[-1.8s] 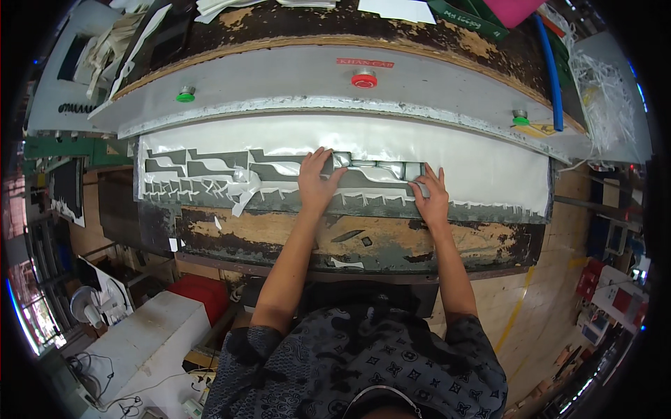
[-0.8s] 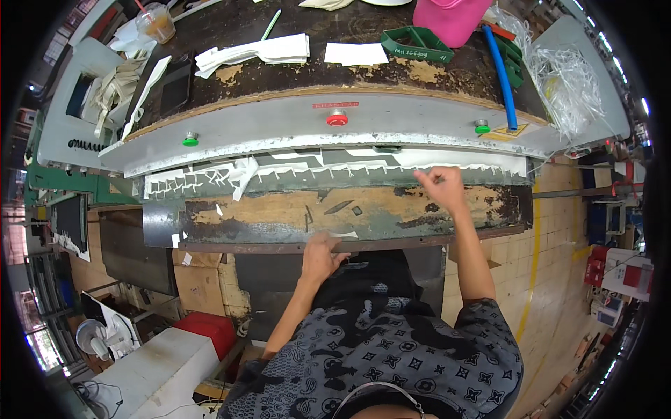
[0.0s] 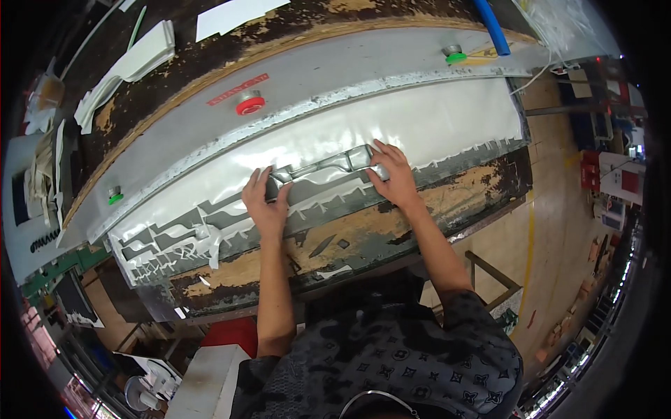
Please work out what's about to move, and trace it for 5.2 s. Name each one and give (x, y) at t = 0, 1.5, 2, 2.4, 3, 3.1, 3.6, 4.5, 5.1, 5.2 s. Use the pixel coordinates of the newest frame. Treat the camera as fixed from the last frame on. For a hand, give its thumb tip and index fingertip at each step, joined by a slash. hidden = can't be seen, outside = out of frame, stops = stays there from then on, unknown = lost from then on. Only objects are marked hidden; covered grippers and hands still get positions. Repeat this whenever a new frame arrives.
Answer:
green metal cutting die: (323, 168) (337, 159) (337, 159) (323, 162) (329, 159) (329, 159) (329, 159) (329, 159) (328, 170) (328, 168)
left hand: (290, 185)/(268, 168) (344, 272)/(331, 260) (321, 241)/(309, 232) (294, 175)/(271, 159) (321, 238)/(310, 229) (340, 269)/(329, 259) (342, 267)/(328, 257) (339, 272)/(330, 263) (369, 174)/(363, 151) (368, 174)/(361, 150)
right hand: (370, 169)/(373, 161) (425, 171)/(431, 168) (379, 167)/(385, 153) (370, 158)/(375, 151) (398, 154)/(404, 146) (424, 141)/(431, 146) (408, 210)/(409, 201) (386, 252)/(398, 242) (387, 166)/(390, 157) (384, 167)/(388, 158)

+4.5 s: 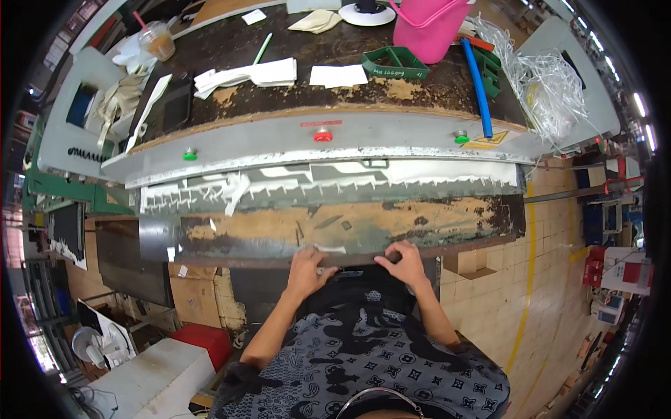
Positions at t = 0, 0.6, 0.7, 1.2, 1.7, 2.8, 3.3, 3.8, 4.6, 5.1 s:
green metal cutting die: (354, 162) (347, 183) (347, 181) (305, 166) (309, 214) (164, 264) (212, 252) (388, 169) (412, 185) (412, 191)
stack of white cut strips: hidden hidden hidden hidden (346, 218) (433, 181) (273, 235) stops
left hand: (333, 266)/(327, 256) (377, 198)/(376, 179) (376, 197)/(375, 178) (324, 185)/(299, 164) (325, 226)/(333, 230) (171, 267)/(174, 270) (217, 256)/(209, 275) (358, 168)/(343, 176) (384, 196)/(377, 182) (388, 202)/(381, 193)
right hand: (378, 260)/(390, 256) (392, 195)/(395, 189) (390, 195)/(394, 189) (373, 202)/(384, 177) (350, 202)/(335, 205) (455, 163)/(442, 166) (337, 201)/(340, 190) (435, 189)/(444, 170) (434, 195)/(436, 191) (444, 197)/(443, 185)

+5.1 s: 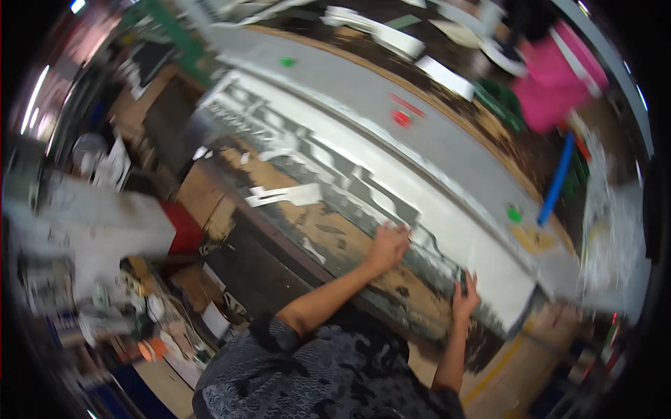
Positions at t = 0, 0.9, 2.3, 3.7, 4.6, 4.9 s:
green metal cutting die: (436, 256) (456, 251) (446, 256) (449, 251) hidden hidden
left hand: (409, 245)/(410, 233) (429, 240)/(432, 233) (405, 248)/(408, 234) (402, 253)/(407, 233) (478, 281)/(459, 276) (409, 294)/(402, 288)
right hand: (458, 283)/(466, 272) (475, 274)/(483, 265) (455, 279)/(466, 273) (454, 286)/(465, 277) (387, 315)/(399, 310) (391, 316)/(402, 312)

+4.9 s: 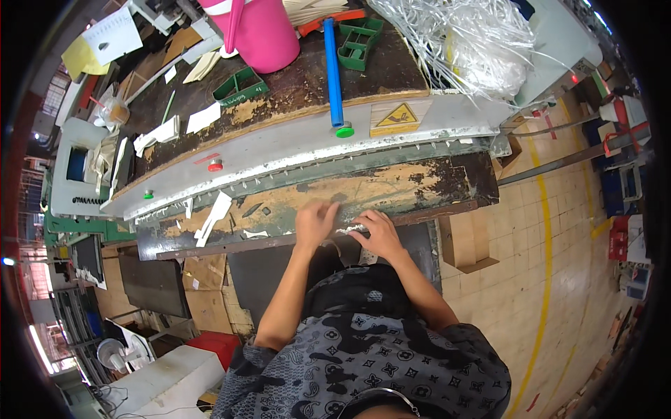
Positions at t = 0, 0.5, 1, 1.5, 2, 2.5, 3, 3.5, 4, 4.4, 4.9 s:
green metal cutting die: hidden hidden (323, 151) (323, 151) (323, 151) (340, 138) (346, 145) (347, 147) (334, 156) (330, 161) (312, 140)
left hand: (335, 203)/(329, 206) (336, 234)/(328, 226) (337, 242)/(329, 228) (337, 238)/(329, 226) (343, 186)/(339, 177) (356, 168)/(357, 158) (352, 171)/(348, 162) (350, 174)/(348, 164) (315, 185)/(312, 166) (305, 196)/(301, 175) (328, 174)/(322, 176)
right hand: (352, 233)/(355, 222) (347, 238)/(352, 222) (350, 240)/(352, 225) (349, 237)/(352, 222) (347, 240)/(352, 226) (375, 171)/(380, 155) (363, 176)/(361, 161) (363, 180)/(360, 166) (362, 179)/(357, 166) (362, 178)/(351, 167) (325, 174)/(320, 138)

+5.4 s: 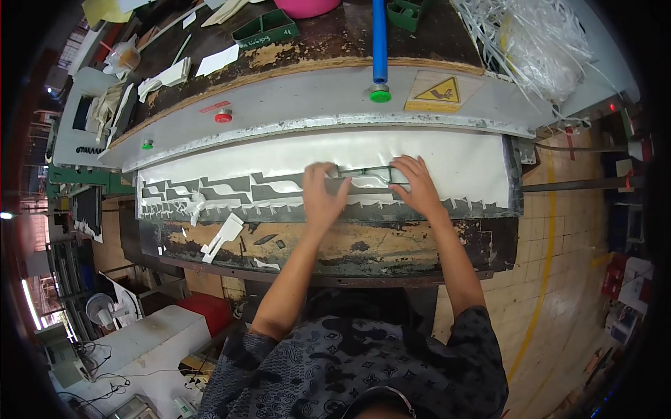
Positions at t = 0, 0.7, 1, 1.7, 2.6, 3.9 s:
green metal cutting die: (367, 174) (366, 174) (365, 174) (365, 173) (385, 175) hidden
left hand: (351, 179)/(336, 166) (335, 179)/(319, 161) (336, 179)/(319, 161) (333, 180)/(320, 162) (388, 153)/(364, 164) (339, 266)/(329, 254)
right hand: (393, 185)/(395, 167) (404, 187)/(405, 183) (404, 190)/(408, 180) (402, 189)/(409, 185) (360, 280)/(365, 264) (358, 267)/(363, 255)

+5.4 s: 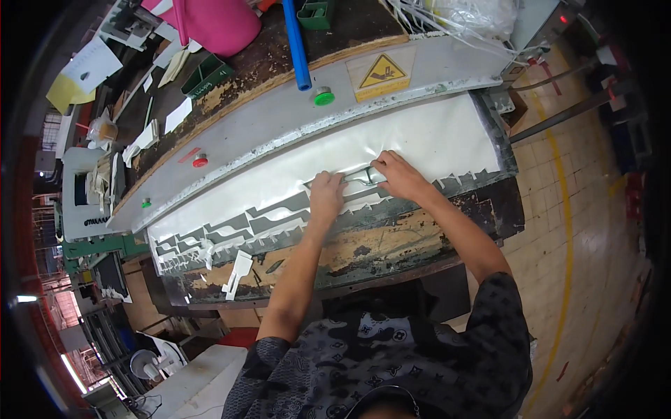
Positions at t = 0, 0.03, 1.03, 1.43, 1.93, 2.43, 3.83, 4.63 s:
green metal cutting die: (346, 179) (346, 178) (322, 263) (322, 274) (195, 331) (160, 302) (439, 170) (437, 170)
stack of white cut strips: hidden hidden hidden (344, 257) (353, 257) (261, 263) stops
left hand: (346, 184)/(342, 174) (346, 184)/(342, 174) (357, 272)/(352, 258) (339, 285)/(343, 269) (237, 335)/(224, 334) (182, 304)/(174, 305) (404, 195)/(392, 179) (403, 192)/(393, 182)
right hand: (382, 185)/(374, 164) (382, 185)/(374, 164) (343, 280)/(344, 232) (356, 242)/(345, 233) (393, 219)/(388, 213) (278, 252)/(279, 246) (466, 172)/(466, 153) (471, 174)/(466, 157)

